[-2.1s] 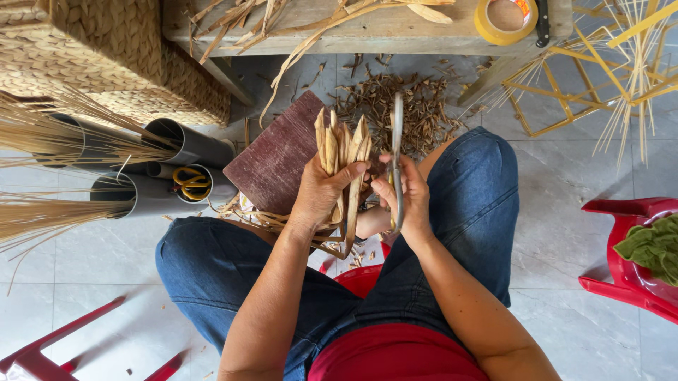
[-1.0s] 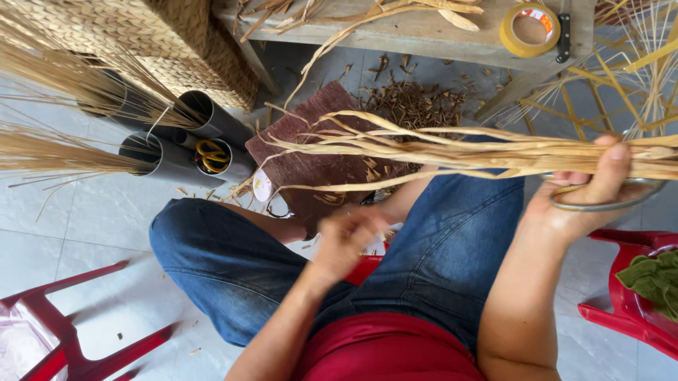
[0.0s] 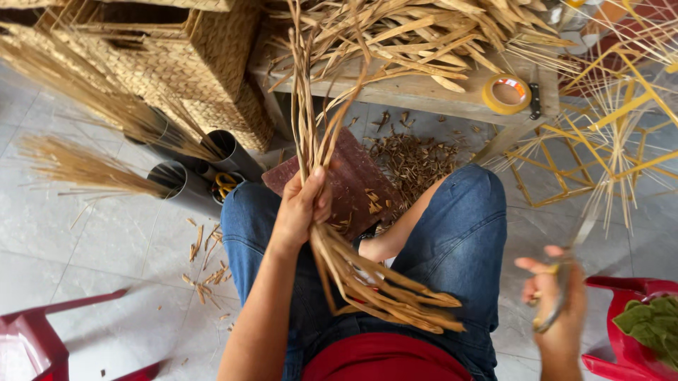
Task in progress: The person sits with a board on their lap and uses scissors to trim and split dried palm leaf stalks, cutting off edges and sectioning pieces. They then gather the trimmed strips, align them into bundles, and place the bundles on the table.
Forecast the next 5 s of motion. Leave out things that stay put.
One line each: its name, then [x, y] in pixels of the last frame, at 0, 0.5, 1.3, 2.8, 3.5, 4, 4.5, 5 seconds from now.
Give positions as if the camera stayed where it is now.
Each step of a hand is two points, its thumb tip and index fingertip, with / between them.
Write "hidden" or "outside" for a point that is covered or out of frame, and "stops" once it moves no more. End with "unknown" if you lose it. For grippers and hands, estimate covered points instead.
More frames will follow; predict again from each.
metal scissors: [564, 270] [448, 268] [458, 272] [490, 266] [477, 260] [476, 263] [456, 261] [455, 268]
bundle of dried stalks: [319, 217] [338, 235] [348, 246] [329, 245] [330, 247] [328, 246] [334, 248] [335, 250]
left hand: [320, 170]/[338, 167] [367, 212]/[377, 209] [385, 228]/[380, 239] [352, 219]/[361, 230] [349, 211]/[354, 243] [354, 218]/[363, 226] [365, 230]/[369, 238] [368, 236]/[374, 227]
right hand: [542, 272]/[548, 249] [433, 305]/[441, 255] [439, 299]/[447, 261] [465, 283]/[476, 251] [457, 281]/[463, 253] [455, 289]/[466, 256] [440, 291]/[454, 252] [440, 293]/[448, 261]

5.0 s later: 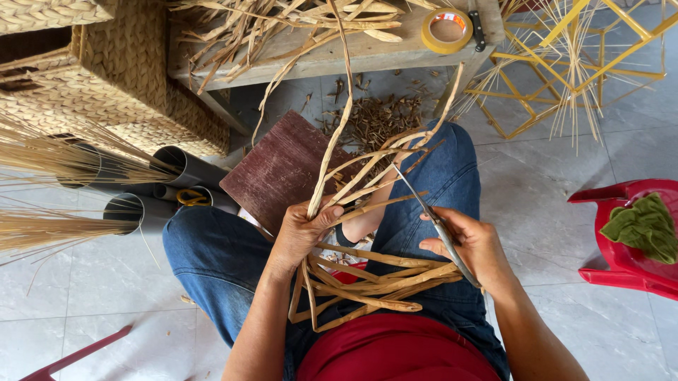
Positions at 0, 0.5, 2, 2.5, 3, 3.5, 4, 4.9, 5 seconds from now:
metal scissors: [433, 219] [426, 222] [447, 219] [395, 270] [299, 365] [401, 208] [398, 201] [436, 195] [435, 194]
left hand: [339, 211]/[345, 199] [341, 209]/[346, 198] [341, 207]/[348, 206] [337, 210]/[343, 213] [324, 210]/[333, 226] [332, 204]/[334, 183] [337, 204]/[342, 185] [333, 208]/[341, 196] [336, 210]/[342, 198]
right hand: [424, 247]/[426, 214] [418, 257]/[416, 220] [441, 246]/[421, 220] unknown

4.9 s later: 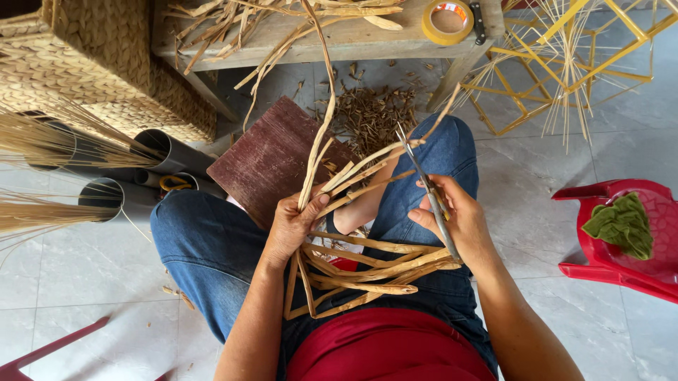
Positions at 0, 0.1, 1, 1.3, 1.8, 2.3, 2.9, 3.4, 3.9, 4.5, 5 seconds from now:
metal scissors: [429, 188] [428, 187] [435, 200] [435, 200] [455, 182] [451, 178] [453, 165] [281, 185] [279, 221] [523, 153] [518, 170]
bundle of dried stalks: [303, 222] [303, 223] [300, 222] [303, 225] [307, 225] [310, 231] [288, 220] [258, 201] [234, 220] [523, 133] [523, 149]
dark red wooden stool: [278, 159] [278, 159] [278, 159] [278, 159] [278, 159] [278, 159] [278, 159] [278, 159] [278, 159] [294, 169] [326, 150]
left hand: [325, 198]/[332, 187] [327, 200]/[334, 189] [326, 201]/[332, 192] [329, 205]/[336, 200] [334, 202]/[334, 195] [344, 214]/[340, 194] [315, 193]/[305, 182] [218, 162]/[233, 180] [134, 183]/[165, 181] [263, 180]/[257, 178] [321, 159]/[298, 158]
right hand: [410, 216]/[421, 185] [410, 214]/[419, 185] [417, 223]/[423, 200] [419, 221]/[424, 203] [435, 208]/[443, 180] [431, 200]/[443, 172] [437, 187]/[440, 168] [283, 254]/[286, 171] [288, 255]/[279, 219] [504, 139]/[508, 117] [506, 150]/[506, 138]

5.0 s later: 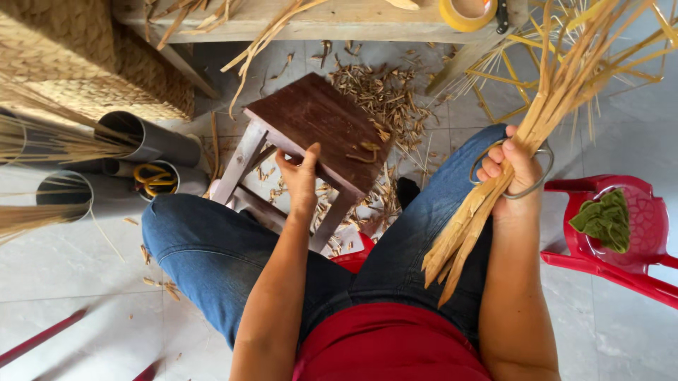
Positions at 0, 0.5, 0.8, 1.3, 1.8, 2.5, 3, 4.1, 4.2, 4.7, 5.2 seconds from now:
metal scissors: [519, 164] [536, 187] [530, 182] [497, 140] [345, 167] [475, 26] [475, 1] outside stops
bundle of dried stalks: [527, 143] [550, 155] [546, 150] [499, 85] [345, 99] [178, 138] [224, 140] [270, 166] [277, 168] [252, 142] [267, 147]
dark red wooden stool: [320, 132] [345, 146] [350, 145] [328, 160] stops
single long dried stalk: hidden hidden hidden hidden hidden hidden hidden outside outside [309, 11] [352, 70]
left hand: [314, 143]/[288, 138] [337, 146]/[311, 141] [298, 152]/[302, 143] [290, 161]/[259, 141] [347, 151]/[330, 120] [274, 165]/[272, 160] [297, 164]/[297, 159] [334, 153]/[338, 123] [322, 154]/[317, 138] [282, 130]/[270, 123] [290, 138]/[277, 123]
right hand: [509, 144]/[510, 129] [526, 172]/[526, 152] [525, 169]/[524, 149] [467, 112]/[481, 72] [317, 139]/[326, 119] [446, 30]/[473, 11] [471, 20]/outside [369, 171]/[357, 146] [364, 146]/[351, 118] [386, 14]/[392, 6] [400, 148]/[400, 134]

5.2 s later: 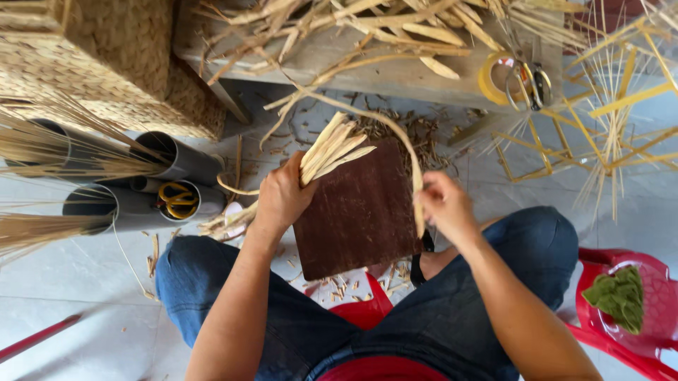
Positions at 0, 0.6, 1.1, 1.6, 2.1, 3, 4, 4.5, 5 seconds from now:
bundle of dried stalks: [291, 182] [307, 204] [310, 210] [306, 200] [309, 192] [299, 190] [309, 202] stops
single long dried stalk: [383, 120] [343, 183] [338, 186] [359, 180] [363, 174] [363, 176] [376, 177] [356, 171] [360, 180]
left hand: [315, 176]/[305, 160] [340, 200]/[332, 182] [356, 207]/[345, 190] [367, 202]/[367, 176] [375, 202]/[369, 160] [356, 194]/[366, 172] [351, 202]/[367, 182] [342, 208]/[354, 186] [356, 222]/[357, 188]
right hand: [419, 196]/[421, 183] [394, 237]/[403, 218] [402, 177]/[407, 161] outside outside [378, 190]/[371, 171] [367, 175]/[375, 172] [347, 168]/[352, 169] [368, 174]/[373, 159]

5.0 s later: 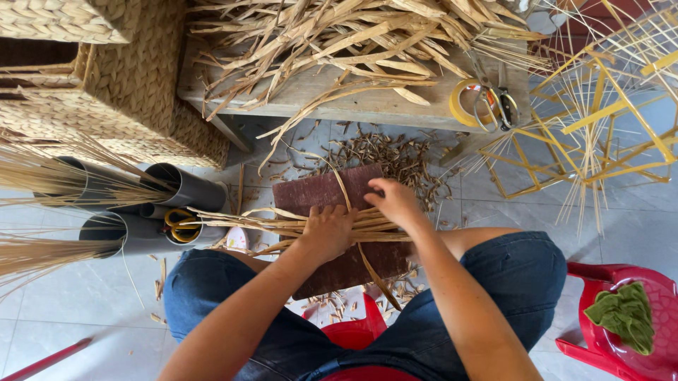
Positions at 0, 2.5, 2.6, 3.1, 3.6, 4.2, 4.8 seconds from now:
bundle of dried stalks: [307, 225] [310, 237] [308, 238] [311, 231] [322, 229] stops
bundle of dried stalks: hidden hidden outside outside [412, 33] [378, 118] [375, 118]
left hand: [351, 243]/[352, 211] [388, 254]/[391, 218] [386, 253]/[388, 218] [385, 231]/[384, 200] [372, 158]/[336, 90] [381, 181]/[371, 138] [384, 192]/[368, 156]

